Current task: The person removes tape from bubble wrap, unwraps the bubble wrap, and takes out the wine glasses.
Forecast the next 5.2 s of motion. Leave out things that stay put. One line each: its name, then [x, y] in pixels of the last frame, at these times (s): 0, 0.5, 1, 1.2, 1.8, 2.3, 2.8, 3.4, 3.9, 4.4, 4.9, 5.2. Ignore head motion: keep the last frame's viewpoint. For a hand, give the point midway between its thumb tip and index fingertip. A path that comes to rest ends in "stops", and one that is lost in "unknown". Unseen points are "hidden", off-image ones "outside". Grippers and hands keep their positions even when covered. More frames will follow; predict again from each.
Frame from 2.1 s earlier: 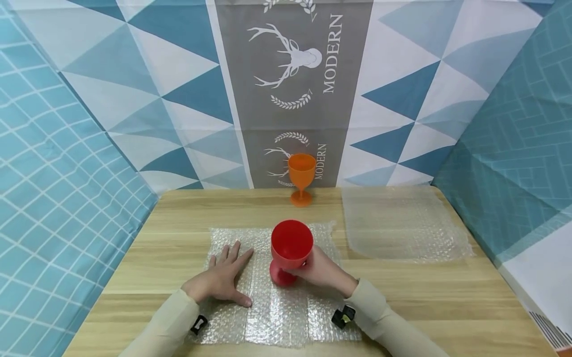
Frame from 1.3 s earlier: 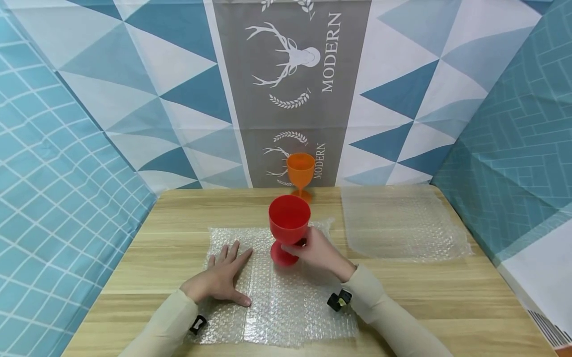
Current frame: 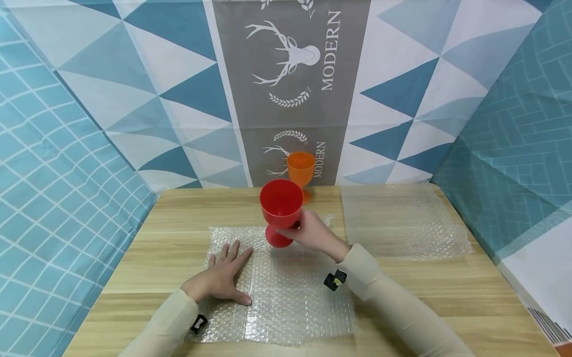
red plastic wine glass: [281, 212] [279, 208] [277, 203] stops
right hand: [271, 221] [270, 217] [266, 214] [265, 216] [266, 215] [266, 214] stops

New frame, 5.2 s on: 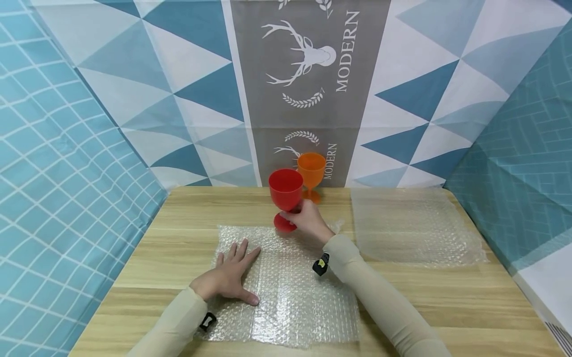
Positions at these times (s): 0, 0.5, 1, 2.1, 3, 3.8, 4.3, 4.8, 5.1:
red plastic wine glass: [286, 199] [286, 197] [288, 193] [281, 189] [278, 191] [278, 189] stops
right hand: [277, 211] [277, 209] [279, 208] [273, 203] [271, 203] [270, 201] stops

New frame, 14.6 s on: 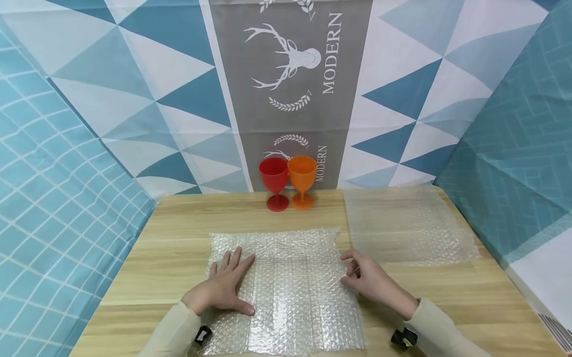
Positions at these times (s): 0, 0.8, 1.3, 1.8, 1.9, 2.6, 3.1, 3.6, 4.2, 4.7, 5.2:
clear bubble wrap sheet: [278, 288] [276, 288] [275, 288] [275, 287] [275, 287] [276, 285] [276, 285] [274, 278] [285, 262] [297, 254] [310, 250]
left hand: [247, 284] [246, 286] [233, 285] [207, 272] [205, 275] [205, 293] [205, 293] [202, 293] [214, 283] [232, 282] [245, 287]
right hand: [337, 272] [339, 299] [340, 298] [340, 295] [341, 294] [343, 297] [343, 301] [344, 292] [357, 277] [369, 269] [381, 264]

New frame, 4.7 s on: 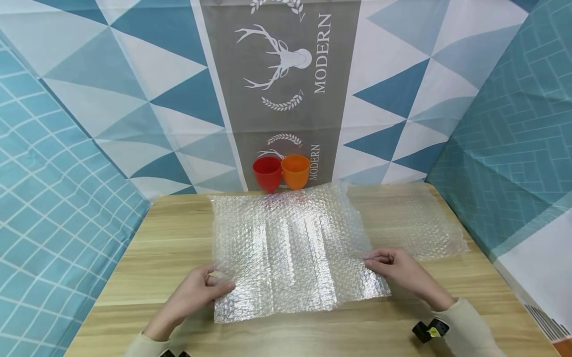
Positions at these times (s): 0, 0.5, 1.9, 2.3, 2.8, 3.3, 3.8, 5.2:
clear bubble wrap sheet: [291, 252] [304, 248] [321, 233] [331, 226] [340, 224] [354, 223] [364, 222] [389, 227]
left hand: [226, 280] [239, 284] [259, 267] [267, 263] [281, 265] [293, 264] [302, 262] [330, 254]
right hand: [361, 265] [373, 260] [388, 261] [397, 258] [408, 255] [422, 255] [433, 256] [441, 268]

